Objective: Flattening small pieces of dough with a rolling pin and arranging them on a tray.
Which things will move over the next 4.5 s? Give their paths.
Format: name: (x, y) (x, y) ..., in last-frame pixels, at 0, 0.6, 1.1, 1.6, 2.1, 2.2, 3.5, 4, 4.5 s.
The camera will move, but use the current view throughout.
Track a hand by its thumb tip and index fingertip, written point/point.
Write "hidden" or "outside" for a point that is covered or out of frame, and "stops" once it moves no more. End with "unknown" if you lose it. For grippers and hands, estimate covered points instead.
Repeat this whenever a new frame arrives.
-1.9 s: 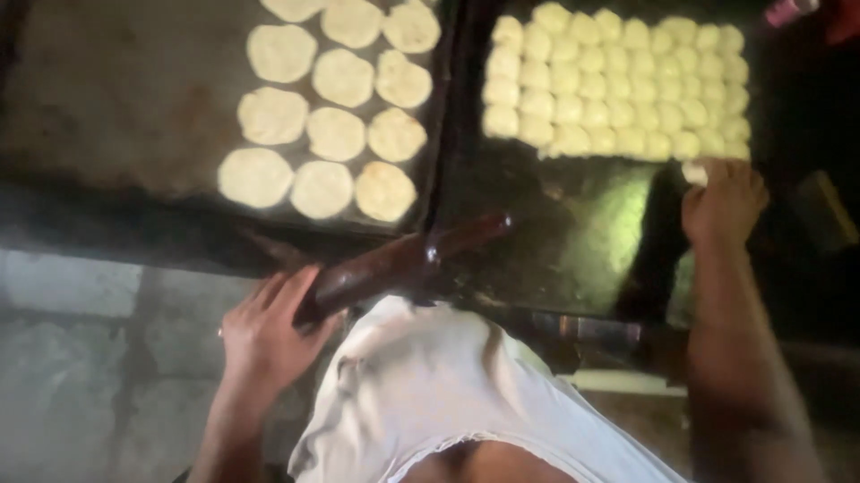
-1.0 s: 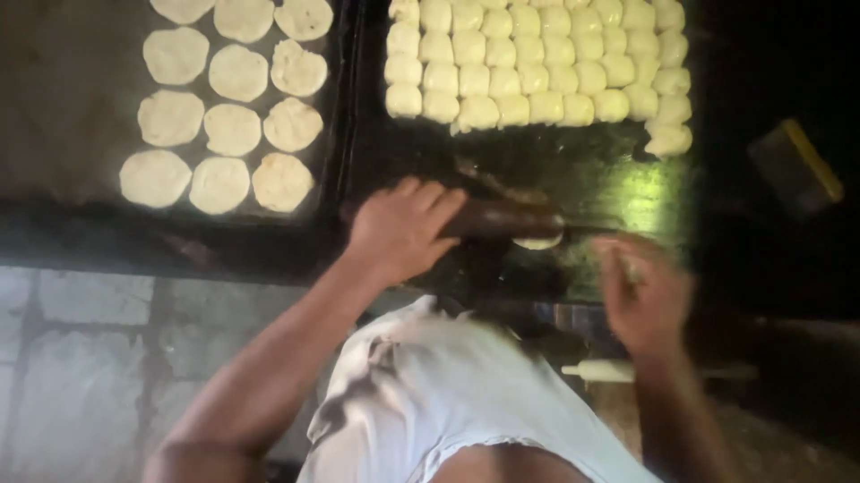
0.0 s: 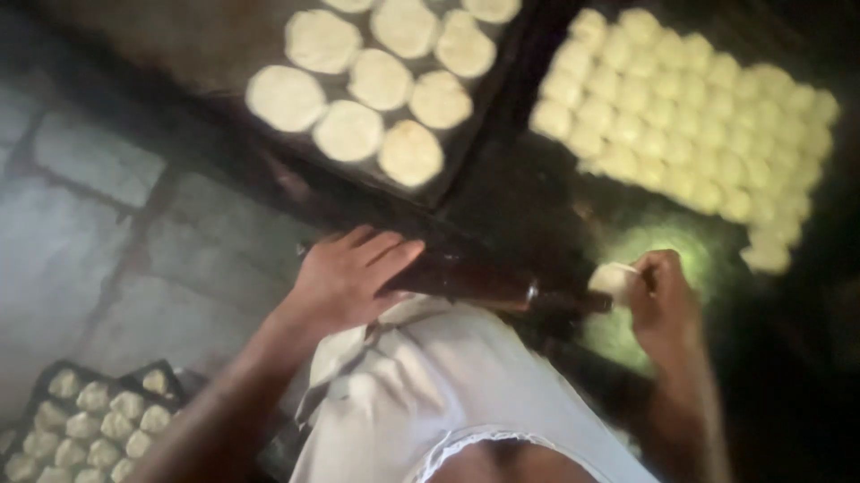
dark wooden rolling pin: (457, 279) (280, 271) (366, 225) (561, 241) (668, 228) (654, 262) (396, 271) (252, 288) (246, 282)
small dough piece: (613, 282) outside outside outside stops
small dough piece: (767, 254) (767, 254) (767, 254) (814, 318) (709, 299) (698, 307) (559, 183) outside outside
left hand: (407, 298)/(419, 246) (248, 309)/(227, 265) (322, 265)/(302, 214) (508, 265)/(522, 211) (610, 247)/(627, 198) (617, 262)/(630, 217) (348, 303)/(338, 245) (224, 321)/(192, 278) (221, 318)/(196, 276)
right hand: (629, 273)/(637, 269) outside (706, 179)/(715, 170) (797, 299)/(847, 306) (668, 337)/(699, 300) (703, 343)/(708, 324) (601, 160)/(599, 143) outside outside

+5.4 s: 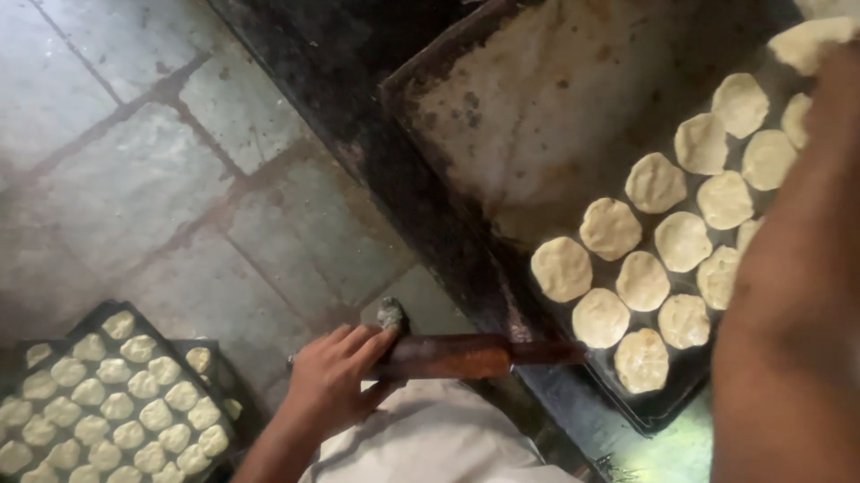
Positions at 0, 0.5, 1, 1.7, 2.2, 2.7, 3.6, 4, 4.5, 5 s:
dark wooden rolling pin: (437, 357) (456, 352) (477, 369) (689, 453) (712, 470) (720, 479) outside outside (553, 478) (432, 450)
small dough piece: (808, 44) (781, 59) (741, 99) stops
small dough piece: hidden hidden hidden (748, 366) (711, 435) outside outside outside (615, 419) (500, 218)
left hand: (395, 380)/(396, 329) (410, 375)/(406, 323) (434, 386)/(437, 340) (629, 453)/(658, 412) (659, 475)/(685, 432) (661, 482)/(684, 440) outside outside (489, 470)/(509, 432) (382, 461)/(382, 411)
right hand: (783, 55)/(803, 45) (801, 62)/(821, 46) outside (800, 426)/(818, 419) outside outside outside outside (663, 452)/(661, 435) (528, 236)/(525, 214)

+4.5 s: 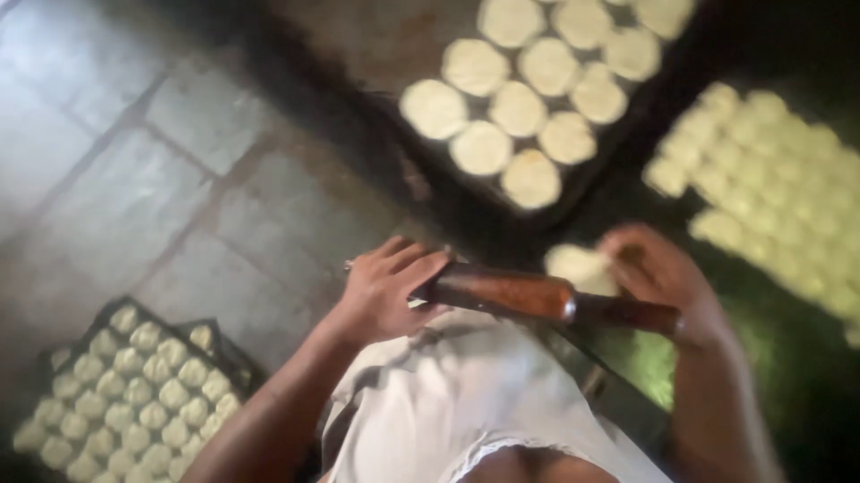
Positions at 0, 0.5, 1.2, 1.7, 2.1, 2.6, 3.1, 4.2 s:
dark wooden rolling pin: (500, 293) (383, 294) (422, 252) (575, 254) (754, 300) (775, 336) (659, 372) (382, 277)
small dough piece: (580, 268) (428, 98) stops
small dough piece: (715, 228) hidden hidden (790, 387) (748, 384) (780, 376) (709, 363) (453, 55)
left hand: (443, 304)/(447, 257) (343, 320)/(329, 269) (386, 280)/(373, 235) (529, 276)/(532, 232) (697, 305)/(725, 262) (781, 321)/(781, 282) (594, 357)/(642, 325) (350, 308)/(330, 263)
right hand: (614, 265)/(609, 249) (436, 82)/(432, 66) (670, 244)/(685, 224) (774, 391)/(795, 385) (706, 405)/(746, 380) outside (756, 367)/(763, 358) (728, 147)/(709, 139)

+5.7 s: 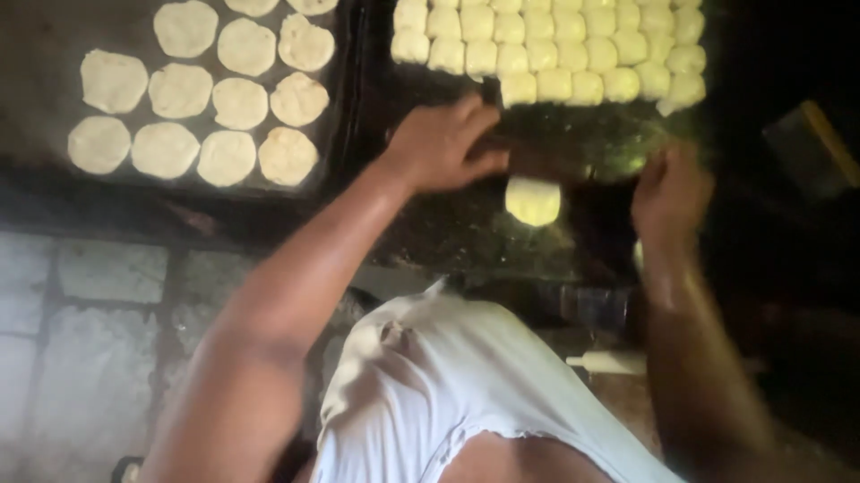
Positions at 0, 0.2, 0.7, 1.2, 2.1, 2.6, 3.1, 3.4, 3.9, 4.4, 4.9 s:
dark wooden rolling pin: (531, 157) (494, 227) (228, 329) (74, 409) (97, 344) (258, 240) (450, 221) (519, 158) (419, 278) (100, 380) (61, 418)
small dough piece: (533, 200) (533, 200) (452, 218) outside (80, 61) stops
small dough piece: hidden hidden hidden hidden hidden (476, 224) (500, 237) (500, 237) (475, 223) (220, 200) (51, 26)
left hand: (492, 170)/(486, 126) (448, 243)/(464, 195) (204, 364)/(165, 317) (76, 445)/(15, 426) (90, 381)/(26, 354) (236, 286)/(188, 247) (413, 246)/(401, 196) (471, 173)/(460, 136) (372, 292)/(393, 244) (98, 416)/(31, 389) (65, 455)/(16, 435)
right hand: (639, 169)/(639, 168) (586, 219)/(581, 206) (438, 208)/(438, 196) outside (365, 183)/(356, 160) (500, 225)/(496, 189) (539, 269)/(541, 261) (629, 167)/(624, 174) (495, 210)/(503, 196) (181, 178)/(172, 163) outside

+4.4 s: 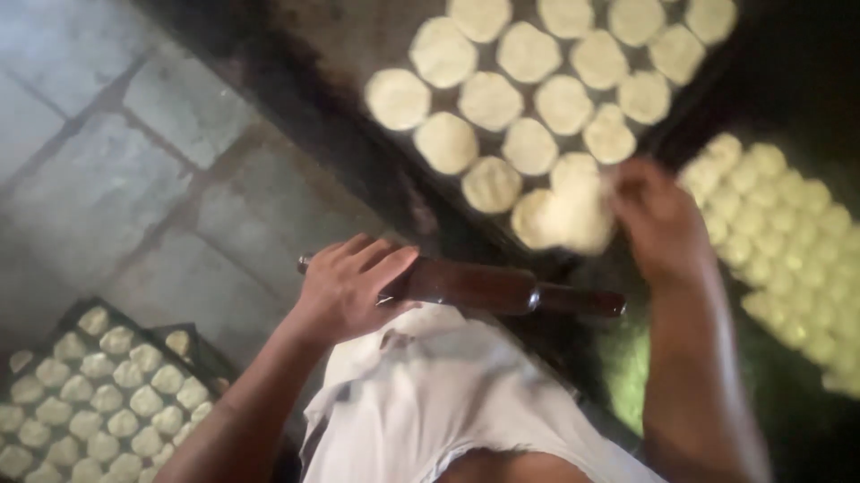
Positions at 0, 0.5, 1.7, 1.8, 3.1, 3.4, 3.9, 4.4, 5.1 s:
dark wooden rolling pin: (460, 286) (352, 274) (615, 306) (648, 298) (619, 385) (462, 301) (349, 280) (340, 256) (350, 252)
small dough piece: (580, 215) (527, 3) (515, 7) stops
small dough piece: hidden hidden hidden hidden (681, 373) (603, 287) outside outside outside
left hand: (412, 304)/(415, 253) (320, 302)/(303, 258) (558, 324)/(561, 262) (597, 318)/(594, 263) (555, 360)/(597, 327) (406, 310)/(419, 260) (308, 306)/(299, 256) (308, 280)/(295, 238) (313, 280)/(303, 237)
right hand: (611, 193)/(614, 179) outside unknown

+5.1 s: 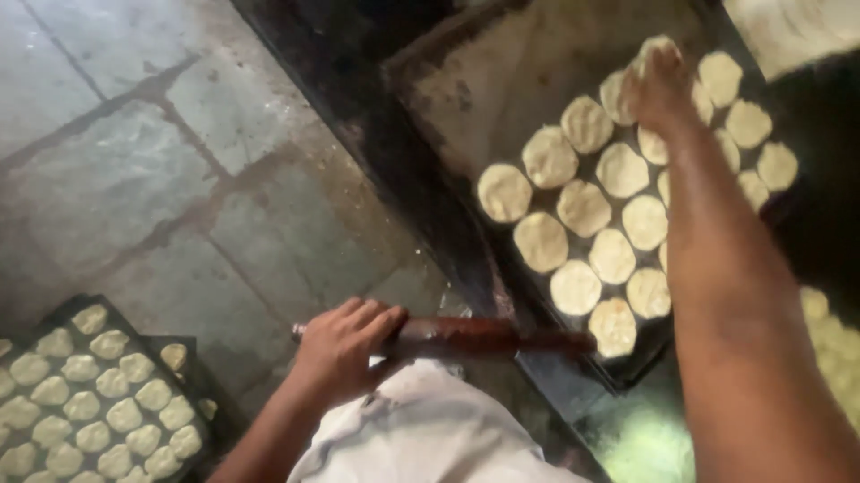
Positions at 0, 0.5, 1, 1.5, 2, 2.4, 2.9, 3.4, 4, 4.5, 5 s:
dark wooden rolling pin: (446, 337) (500, 352) (647, 408) (804, 468) outside outside (553, 421) (435, 372) (503, 363) (650, 430) (778, 474)
small dough piece: hidden hidden outside outside outside outside (740, 455) hidden hidden hidden hidden
small dough piece: hidden hidden (813, 465) (813, 465) (813, 465) (813, 465) (813, 465) (813, 465) (813, 465) outside outside
left hand: (404, 360)/(402, 315) (461, 363)/(469, 320) (600, 414)/(626, 373) (753, 463)/(777, 426) (798, 482)/(790, 443) outside (492, 421)/(523, 381) (389, 387)/(391, 345) (459, 381)/(470, 336) (604, 434)/(633, 394) (734, 471)/(749, 425)
right hand: (657, 60)/(665, 46) (689, 385)/(692, 380) outside outside outside outside (742, 446)/(746, 431) (706, 41)/(707, 38) (726, 368)/(720, 353) outside outside

